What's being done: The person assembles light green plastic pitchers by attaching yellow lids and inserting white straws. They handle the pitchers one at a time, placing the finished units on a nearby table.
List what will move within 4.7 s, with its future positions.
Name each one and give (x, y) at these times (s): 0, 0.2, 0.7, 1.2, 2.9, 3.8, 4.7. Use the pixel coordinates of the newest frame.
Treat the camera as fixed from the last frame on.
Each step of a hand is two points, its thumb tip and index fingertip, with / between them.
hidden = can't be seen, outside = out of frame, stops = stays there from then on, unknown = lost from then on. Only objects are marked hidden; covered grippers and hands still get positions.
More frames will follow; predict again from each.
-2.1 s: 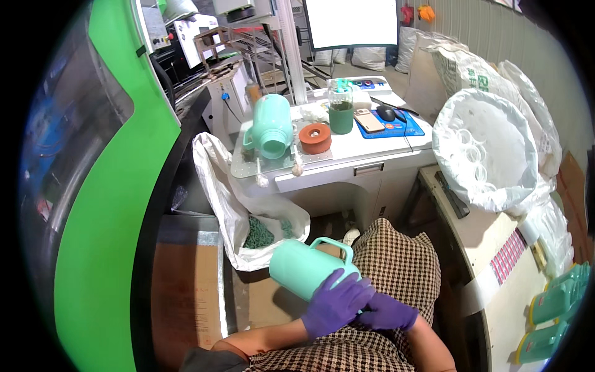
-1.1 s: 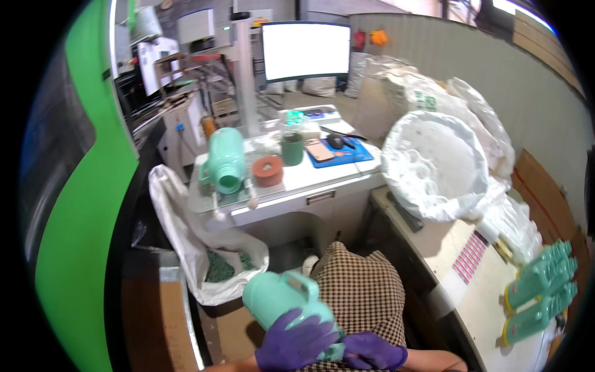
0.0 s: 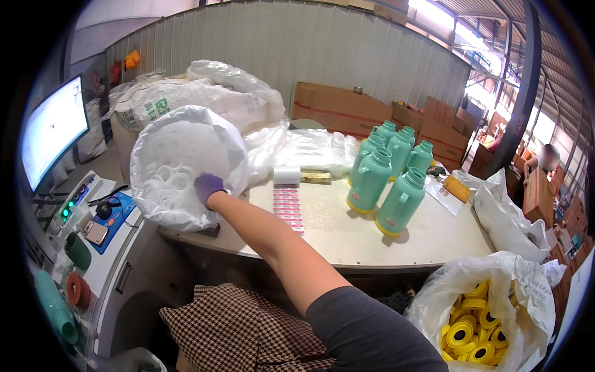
light green plastic pitcher: hidden hidden outside outside (225, 335) hidden (55, 308)
light green plastic pitcher: (55, 305) (55, 305) (55, 305) (55, 305) (55, 305) (59, 308) (239, 368)
white plastic ring: hidden (179, 169) (169, 272) outside hidden hidden hidden
right hand: (197, 189)/(200, 187) (177, 182)/(177, 179) outside outside (217, 308)/(220, 301) (86, 329)/(82, 328) (289, 347)/(282, 336)

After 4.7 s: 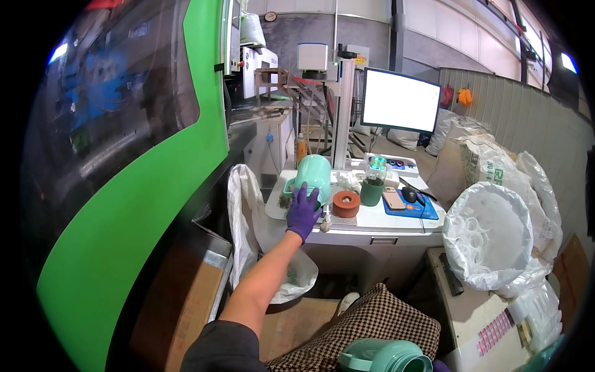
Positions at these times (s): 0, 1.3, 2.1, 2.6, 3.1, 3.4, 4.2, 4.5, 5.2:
light green plastic pitcher: (386, 358) hidden (415, 357) (382, 344) (445, 362) (437, 368) outside hidden hidden

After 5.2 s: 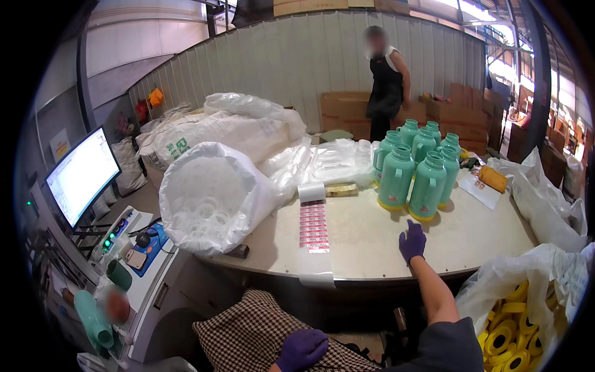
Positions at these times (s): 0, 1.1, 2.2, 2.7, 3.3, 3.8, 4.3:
left hand: (330, 346)/(329, 339) (284, 335)/(271, 324) (302, 364)/(296, 361) (302, 364)/(298, 361) (306, 365)/(304, 359) (307, 365)/(303, 358) outside
right hand: (404, 234)/(410, 222) (397, 249)/(397, 250) (399, 248)/(399, 244) (363, 313)/(360, 300) (339, 298)/(342, 293) (341, 299)/(345, 297) (334, 310)/(326, 305)

